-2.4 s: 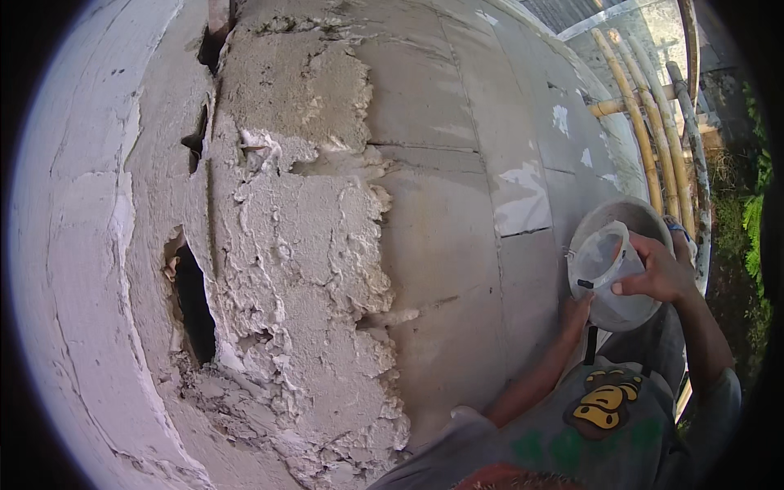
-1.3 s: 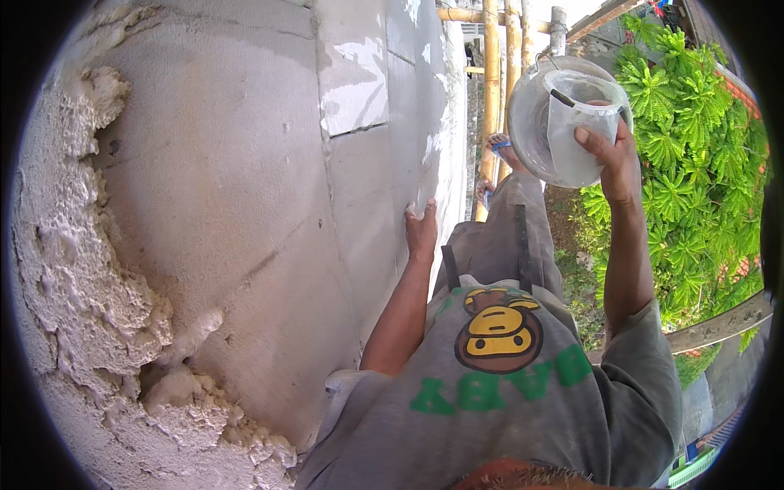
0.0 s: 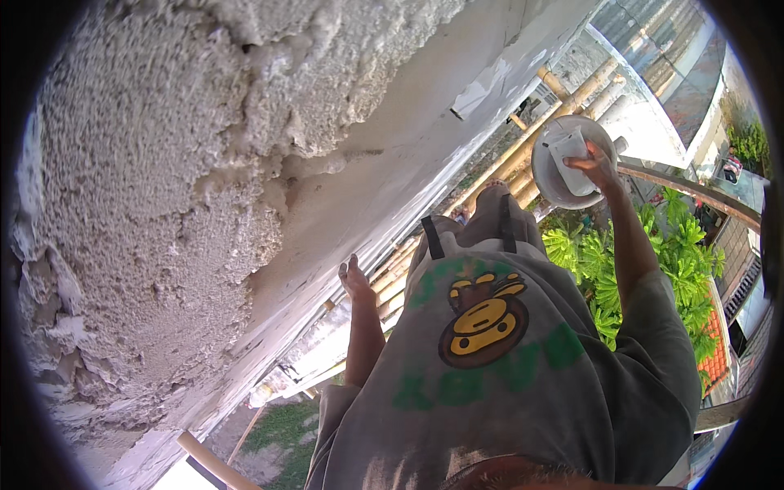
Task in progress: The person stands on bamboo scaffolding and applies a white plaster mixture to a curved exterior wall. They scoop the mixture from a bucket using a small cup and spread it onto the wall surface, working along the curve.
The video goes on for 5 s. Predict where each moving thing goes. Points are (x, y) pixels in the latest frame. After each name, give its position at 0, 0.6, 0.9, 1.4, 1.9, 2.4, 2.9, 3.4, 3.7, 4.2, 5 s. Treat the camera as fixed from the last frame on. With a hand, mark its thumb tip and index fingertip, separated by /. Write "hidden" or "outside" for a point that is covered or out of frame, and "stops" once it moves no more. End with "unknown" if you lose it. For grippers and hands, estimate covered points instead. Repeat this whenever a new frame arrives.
grey plaster bucket: (571, 162) (555, 167) (561, 170) (536, 156) (505, 162) (487, 198) (508, 159) (478, 167) (495, 148) (469, 188) (389, 288)
clear plastic cup: (572, 160) (564, 164) (556, 157) (533, 148) (505, 166) (496, 171) (512, 155) (484, 145) (500, 129) (463, 176) (385, 277)
left hand: (355, 254)/(349, 260) (352, 251)/(343, 259) (341, 256)/(341, 266) (343, 257)/(343, 266) (344, 252)/(338, 262) (358, 254)/(349, 255) (368, 303)/(370, 305) (416, 363)/(418, 375) (428, 355)/(430, 361) stops
right hand: (566, 161)/(570, 145) (559, 167)/(556, 147) (549, 159)/(549, 142) (530, 153)/(519, 135) (509, 170)/(494, 155) (505, 177)/(479, 160) (512, 161)/(507, 152) (486, 151)/(486, 146) (500, 135)/(489, 120) (458, 180)/(460, 173) (387, 283)/(385, 272)

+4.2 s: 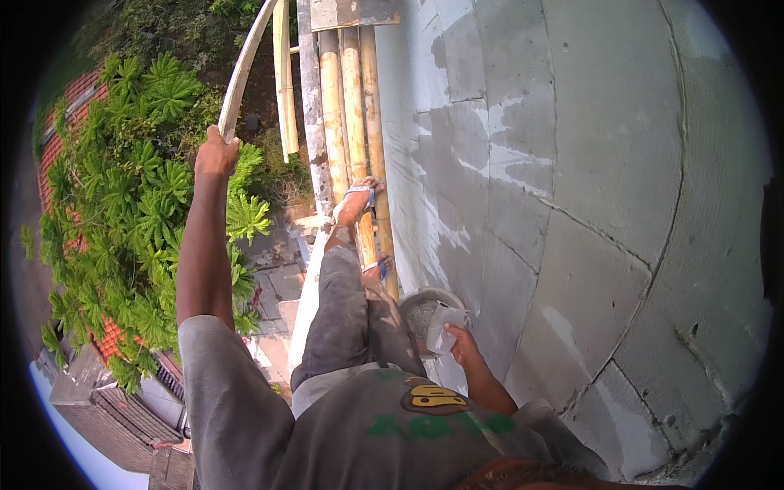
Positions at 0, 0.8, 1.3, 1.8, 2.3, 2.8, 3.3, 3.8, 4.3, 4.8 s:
grey plaster bucket: (430, 321) (392, 149) (402, 112) (361, 78) (375, 40) outside outside hidden outside hidden
clear plastic cup: (445, 330) (419, 176) (471, 106) (383, 100) (390, 56) outside outside hidden hidden hidden
left hand: (235, 139)/(219, 136) (240, 152)/(225, 148) (244, 156)/(230, 156) (245, 166)/(231, 166) (245, 178)/(232, 186) (248, 186)/(231, 190) (256, 203)/(244, 216) (261, 181)/(250, 203) (269, 135)/(255, 161) (274, 2)/(280, 9)
right hand: (446, 326)/(446, 322) (413, 180)/(419, 169) (471, 112)/(471, 102) (382, 104)/(385, 94) (389, 56)/(393, 54) outside outside unknown

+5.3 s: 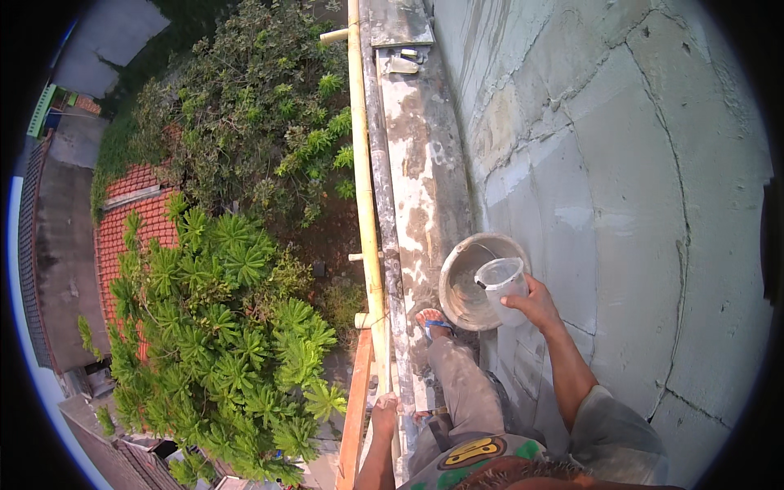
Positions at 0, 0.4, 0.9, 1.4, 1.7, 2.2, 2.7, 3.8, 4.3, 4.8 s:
grey plaster bucket: (483, 282) (482, 275) (472, 218) (454, 84) (448, 51) (416, 1) outside outside outside outside
clear plastic cup: (505, 289) (502, 279) (484, 213) (461, 92) (448, 52) (416, 2) outside outside outside outside
left hand: (393, 398)/(395, 397) (383, 395)/(385, 393) (376, 335)/(379, 336) (349, 234)/(352, 239) (355, 157)/(356, 165) (356, 63)/(354, 72) (349, 7)/(340, 33) outside outside outside
right hand: (504, 300)/(505, 276) (503, 287)/(503, 269) (485, 218)/(484, 209) (463, 92)/(465, 92) (448, 50)/(449, 51) outside/(422, 5) outside outside outside outside

